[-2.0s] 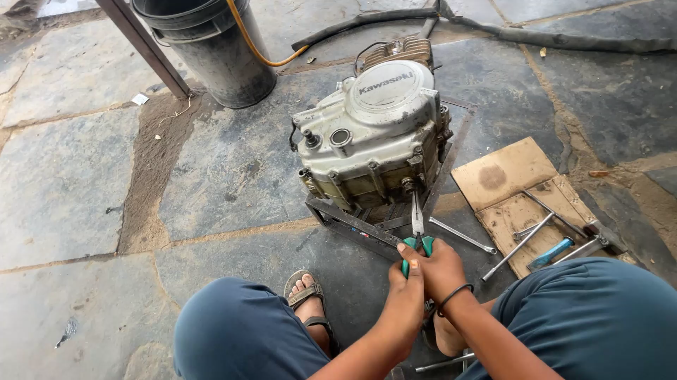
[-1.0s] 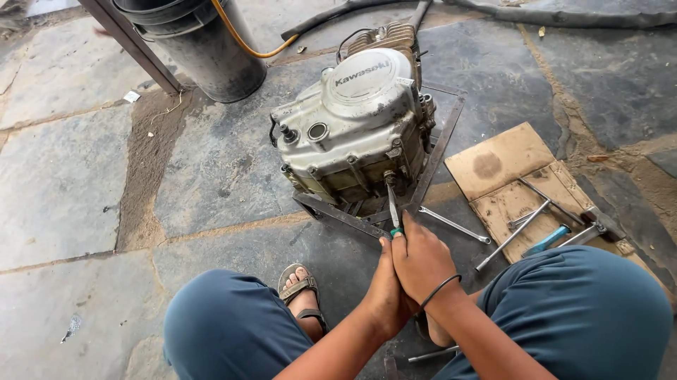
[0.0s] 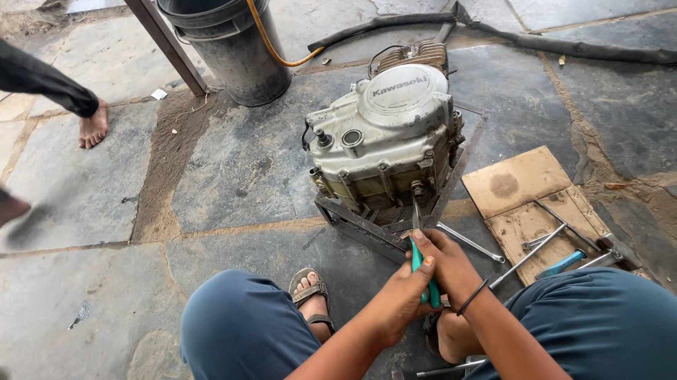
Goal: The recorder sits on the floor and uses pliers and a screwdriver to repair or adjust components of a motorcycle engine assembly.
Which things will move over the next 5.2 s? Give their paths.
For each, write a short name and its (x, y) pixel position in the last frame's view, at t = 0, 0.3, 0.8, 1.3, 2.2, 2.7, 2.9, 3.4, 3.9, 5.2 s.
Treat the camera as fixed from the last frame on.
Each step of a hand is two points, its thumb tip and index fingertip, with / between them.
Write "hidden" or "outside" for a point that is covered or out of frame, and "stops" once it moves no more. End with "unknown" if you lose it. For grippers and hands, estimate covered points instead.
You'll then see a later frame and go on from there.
green-handled needle-nose pliers: (419, 249) (416, 245) (415, 241) (419, 242) (405, 238) (414, 223) (420, 235) (409, 243) (415, 256) (418, 246)
left hand: (428, 255)/(440, 260) (414, 257)/(426, 264) (410, 257)/(420, 256) (418, 253)/(413, 254) (392, 229)/(404, 234) (397, 237)/(403, 232) (401, 229)/(403, 237) (396, 253)/(417, 267) (399, 245)/(426, 273) (414, 249)/(424, 249)
right hand: (419, 233)/(410, 240) (421, 234)/(413, 239) (423, 234)/(417, 239) (424, 231)/(416, 234) (404, 229)/(399, 238) (423, 214)/(392, 209) (420, 211)/(393, 217) (388, 232)/(403, 235) (398, 221)/(401, 240) (408, 242)/(413, 229)

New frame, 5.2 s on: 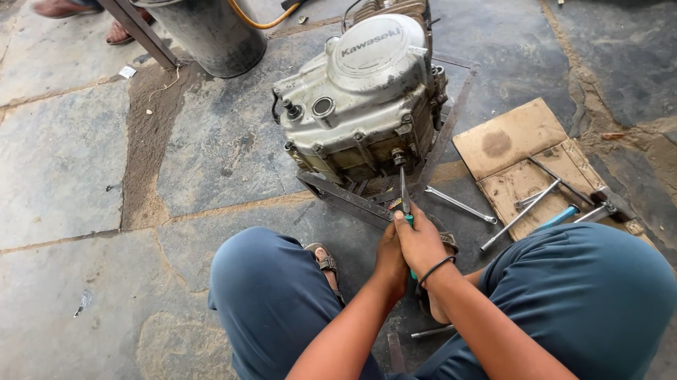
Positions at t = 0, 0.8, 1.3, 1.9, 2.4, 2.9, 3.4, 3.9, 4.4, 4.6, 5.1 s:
green-handled needle-nose pliers: (408, 216) (406, 213) (407, 198) (411, 212) (406, 221) (407, 219) (409, 219) (412, 218) (413, 211) (411, 209) (405, 213)
left hand: (405, 220)/(415, 219) (388, 221)/(418, 224) (386, 234)/(427, 230) (381, 213)/(426, 230) (378, 219)/(427, 242) (389, 226)/(414, 231) (393, 224)/(414, 243) (395, 224)/(415, 241) (400, 225)/(412, 225) (397, 237)/(409, 237) (381, 226)/(418, 243)
right hand: (397, 214)/(403, 199) (396, 209)/(403, 202) (392, 199)/(428, 204) (404, 197)/(407, 215) (386, 191)/(389, 210) (399, 229)/(390, 228) (407, 241)/(399, 230) (407, 237)/(402, 229) (407, 228)/(410, 198) (404, 219)/(417, 197) (391, 217)/(426, 185)

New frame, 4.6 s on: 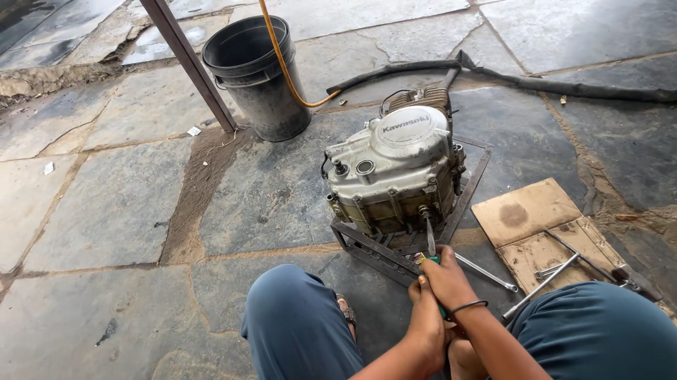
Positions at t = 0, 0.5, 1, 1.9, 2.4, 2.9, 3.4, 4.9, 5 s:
green-handled needle-nose pliers: (433, 255) (429, 256) (430, 261) (438, 257) (439, 258) (432, 266) (438, 265) (467, 263) (467, 267)
threaded metal plug: (424, 211) (424, 211) (424, 211) (424, 211) (425, 205) (420, 204) (419, 204) (402, 248) (399, 247)
left hand: (420, 278)/(430, 282) (406, 267)/(439, 286) (407, 269)/(442, 284) (419, 226)/(417, 235) (425, 208)/(431, 220) (412, 207)/(425, 217) (418, 215)/(419, 209) (409, 270)/(408, 245) (410, 267)/(406, 245)
right hand: (426, 264)/(437, 247) (416, 257)/(448, 234) (430, 253)/(410, 273) (423, 259)/(444, 269) (422, 261)/(448, 269) (417, 272)/(442, 280) (423, 268)/(435, 279) (456, 258)/(469, 231) (459, 266)/(465, 234)

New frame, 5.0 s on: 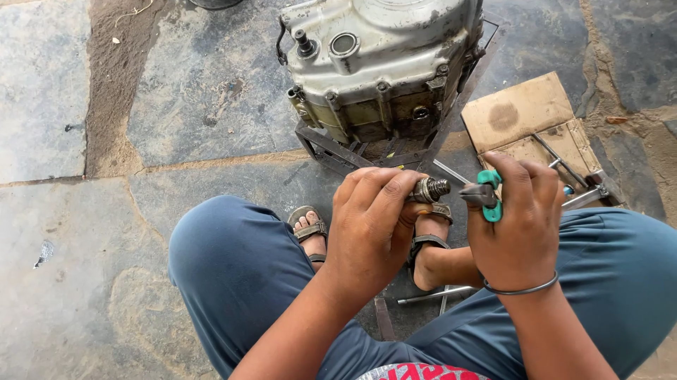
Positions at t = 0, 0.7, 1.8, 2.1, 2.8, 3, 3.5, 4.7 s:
green-handled needle-nose pliers: (488, 196) (473, 200) (438, 165) (447, 172) (428, 168) (418, 174) (415, 188) (424, 168)
threaded metal plug: (428, 190) (440, 200) hidden hidden hidden hidden (394, 154) (366, 156)
left hand: (419, 202)/(420, 173) (427, 211)/(429, 180) (392, 164)/(378, 156) (404, 166)/(386, 158) (412, 172)/(395, 163) (411, 162)/(395, 159) (400, 162)/(391, 148) (372, 161)/(363, 154)
right hand: (474, 195)/(493, 153) (468, 209)/(473, 164) (428, 170)/(443, 162) (433, 169)/(441, 163) (417, 165)/(423, 165) (410, 172)/(414, 175) (406, 191)/(415, 179) (407, 160)/(404, 177)

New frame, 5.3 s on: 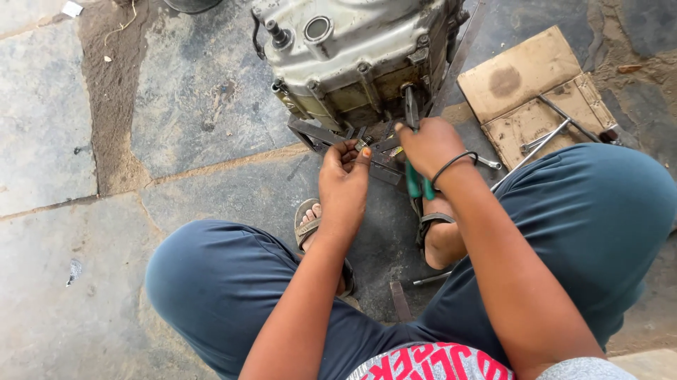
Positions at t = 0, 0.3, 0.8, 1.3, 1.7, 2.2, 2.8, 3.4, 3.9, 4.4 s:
green-handled needle-nose pliers: (415, 137) (412, 137) (417, 128) (413, 126) (413, 130) (440, 160) (438, 145) (408, 133) (424, 127) (423, 130)
threaded metal plug: (361, 145) (361, 143) (356, 141) (364, 141) (359, 139) (355, 135) (363, 142) (361, 141) (361, 130) (363, 133)
left hand: (368, 150)/(357, 145) (367, 147)/(358, 142) (361, 146)/(352, 140) (368, 146)/(358, 140) (363, 144)/(354, 139) (359, 139)/(350, 133) (366, 148)/(356, 142) (363, 149)/(353, 142) (366, 136)/(355, 130) (367, 140)/(359, 134)
right hand: (394, 125)/(398, 144) (397, 124)/(405, 146) (407, 89)/(402, 118) (467, 112)/(408, 128) (420, 135)/(404, 136) (441, 188)/(451, 133) (437, 166)/(435, 159) (406, 141)/(403, 137) (419, 136)/(419, 136) (410, 136)/(418, 136)

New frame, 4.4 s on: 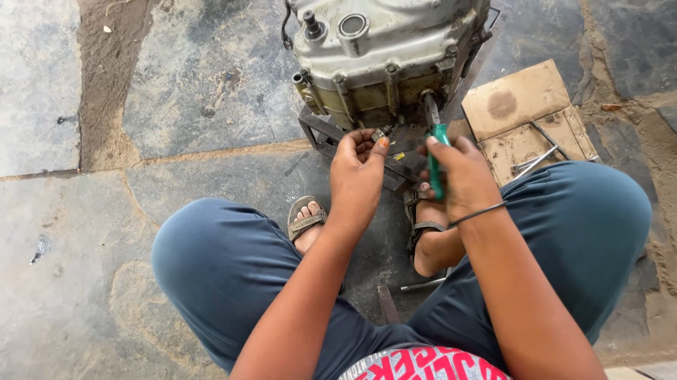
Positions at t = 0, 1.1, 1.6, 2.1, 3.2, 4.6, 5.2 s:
green-handled needle-nose pliers: (437, 137) (454, 176) (451, 161) (427, 170) (429, 169) (428, 173) (437, 168)
threaded metal plug: (381, 133) (379, 150) (395, 121) (392, 105) (397, 108) (412, 112) (429, 104)
left hand: (385, 140)/(375, 134) (383, 156)/(374, 149) (398, 123)/(394, 121) (388, 108)/(394, 104) (394, 109)/(401, 107) (399, 100)/(422, 115) (383, 103)/(407, 117)
right hand: (425, 141)/(430, 142) (457, 186)/(446, 182) (466, 197)/(437, 173) (441, 206)/(415, 190) (445, 202)/(417, 185) (437, 206)/(412, 191) (444, 201)/(421, 182)

